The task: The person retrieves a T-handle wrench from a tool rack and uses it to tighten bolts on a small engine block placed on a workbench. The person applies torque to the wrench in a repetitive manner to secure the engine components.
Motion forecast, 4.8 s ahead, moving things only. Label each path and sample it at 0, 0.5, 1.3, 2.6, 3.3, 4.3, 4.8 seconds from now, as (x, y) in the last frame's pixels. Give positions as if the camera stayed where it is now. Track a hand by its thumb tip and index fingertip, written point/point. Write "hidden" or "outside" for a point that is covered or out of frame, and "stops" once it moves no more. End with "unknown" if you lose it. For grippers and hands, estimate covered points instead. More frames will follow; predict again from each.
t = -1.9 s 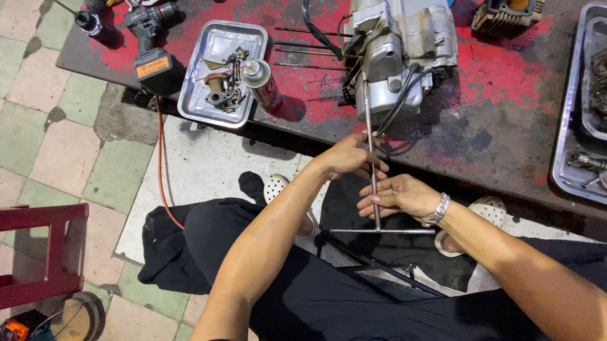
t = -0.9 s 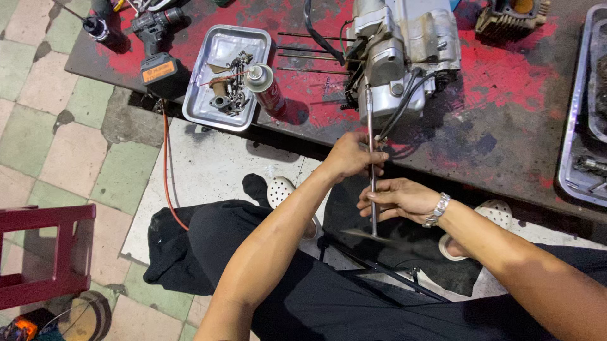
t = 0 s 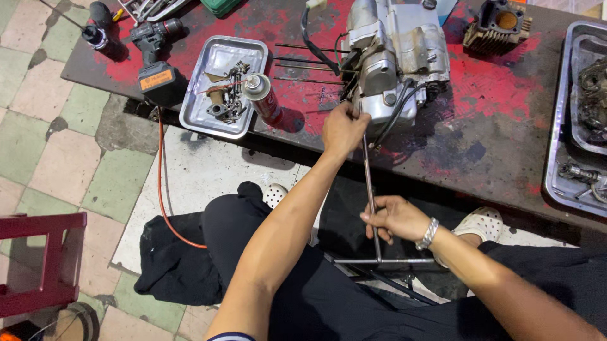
T-handle socket wrench: (370, 194) (357, 216) (419, 171) (431, 174) (425, 177) (402, 175) (406, 178)
left hand: (365, 115)/(356, 119) (252, 116)/(248, 115) (427, 178)/(416, 184) (505, 242)/(476, 250) (487, 246)/(460, 255) (409, 221)/(410, 218) (390, 168)/(393, 178)
right hand: (362, 216)/(367, 220) (361, 247)/(355, 236) (425, 201)/(417, 189) (439, 202)/(414, 214) (423, 209)/(420, 229) (413, 207)/(398, 204) (405, 205)/(407, 206)

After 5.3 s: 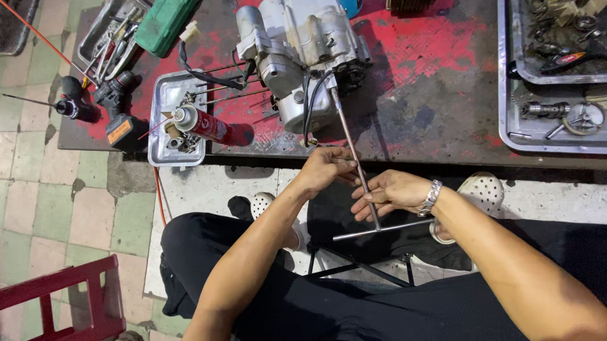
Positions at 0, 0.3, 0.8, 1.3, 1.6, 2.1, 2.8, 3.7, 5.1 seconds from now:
T-handle socket wrench: (358, 167) (357, 162) (357, 163) (350, 172) (356, 172) (360, 172) (378, 169) (395, 192) (368, 200)
left hand: (353, 162)/(357, 160) (366, 159)/(364, 161) (360, 153)/(366, 150) (362, 153)/(368, 148) (362, 149)/(366, 143) (342, 106)/(352, 102) (339, 96)/(349, 89) (335, 115)/(346, 118) (254, 140)/(258, 142)
right hand: (365, 195)/(356, 199) (356, 200)/(370, 200) (364, 199)/(359, 204) (358, 204)/(351, 207) (356, 200)/(350, 203) (354, 194)/(358, 199) (367, 183)/(373, 189) (398, 206)/(396, 209) (390, 225)/(387, 212)

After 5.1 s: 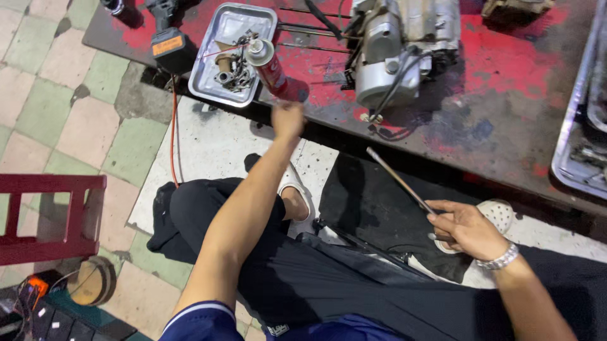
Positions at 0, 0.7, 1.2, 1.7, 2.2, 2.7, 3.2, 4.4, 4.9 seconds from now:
T-handle socket wrench: (410, 191) (469, 173) (457, 166) (445, 166) (479, 104) (447, 85) (451, 81) (420, 159) (385, 166)
red spray can: (267, 66) (267, 66) (267, 66) (257, 30) (272, 20) stops
silver engine block: (400, 45) (400, 45) (400, 45) (400, 45) (400, 45) (399, 39) (405, 41) (405, 57) (405, 57)
left hand: (299, 104)/(302, 108) (353, 139)/(345, 133) (316, 103)/(274, 87) (275, 53)/(253, 36) (328, 101)/(341, 107) (348, 96)/(374, 97) (343, 83)/(375, 93) (327, 95)/(341, 114) (377, 166)/(378, 173)
right hand: (429, 220)/(423, 208) (448, 205)/(457, 205) (438, 194)/(446, 196) (425, 192)/(431, 202) (444, 129)/(440, 121) (421, 112)/(418, 101) (424, 110)/(423, 94) (419, 182)/(396, 196) (388, 190)/(376, 205)

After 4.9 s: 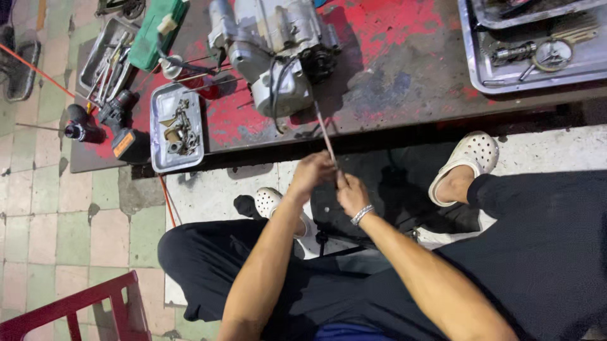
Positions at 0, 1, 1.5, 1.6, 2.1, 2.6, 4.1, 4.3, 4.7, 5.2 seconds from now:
T-handle socket wrench: (329, 150) (297, 151) (297, 154) (298, 154) (301, 150) (299, 147) (366, 135) (360, 145) (332, 179) (330, 178)
left hand: (322, 154)/(329, 159) (302, 169)/(298, 161) (303, 171)/(298, 162) (304, 172)/(300, 164) (306, 164)/(303, 157) (299, 160)/(294, 152) (324, 165)/(328, 159) (323, 182)/(325, 176) (331, 228)/(332, 238) (315, 204)/(320, 220)
right hand: (339, 170)/(336, 188) (308, 174)/(296, 186) (305, 176)/(297, 198) (307, 175)/(295, 194) (307, 170)/(296, 191) (304, 167)/(296, 189) (384, 163)/(392, 154) (374, 161)/(385, 154) (346, 187)/(346, 204) (332, 196)/(340, 197)

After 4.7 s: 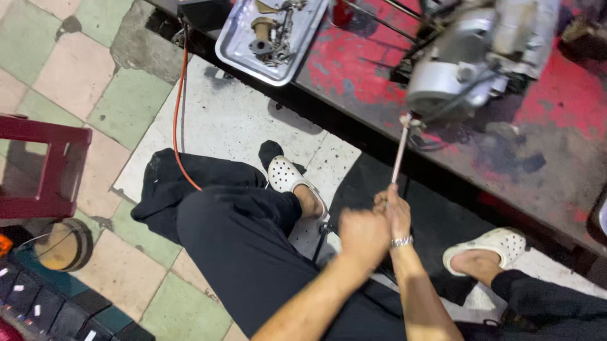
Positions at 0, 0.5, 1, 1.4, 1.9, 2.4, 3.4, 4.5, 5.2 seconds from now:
T-handle socket wrench: (396, 175) (386, 171) (385, 163) (379, 158) (379, 161) (382, 167) (378, 167) (373, 172) (375, 174)
left hand: (384, 222)/(377, 229) (374, 190)/(361, 204) (359, 182)/(348, 197) (377, 184)/(371, 193) (387, 173)/(370, 168) (381, 171)/(382, 169) (387, 162)/(388, 156) stops
right hand: (393, 186)/(380, 199) (368, 184)/(371, 188) (381, 192)/(377, 190) (381, 188)/(373, 187) (367, 186)/(369, 190) (377, 196)/(370, 198) (371, 193)/(366, 195) (370, 193)/(365, 193) (362, 187)/(365, 188)

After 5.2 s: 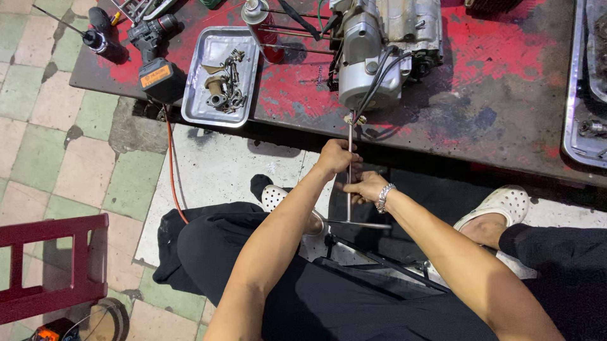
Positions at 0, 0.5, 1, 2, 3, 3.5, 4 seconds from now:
T-handle socket wrench: (350, 172) (351, 171) (347, 178) (345, 193) (404, 171) (461, 109) (457, 104)
left hand: (357, 156)/(356, 149) (357, 142)/(347, 122) (359, 126)/(353, 112) (348, 126)/(345, 124) (265, 103)/(267, 103) (331, 149)/(324, 141) (354, 141)/(342, 127)
right hand: (341, 187)/(345, 187) (340, 184)/(349, 186) (342, 186)/(346, 187) (336, 201)/(344, 214) (397, 169)/(392, 182) (440, 121)/(454, 109) (450, 108)/(453, 98)

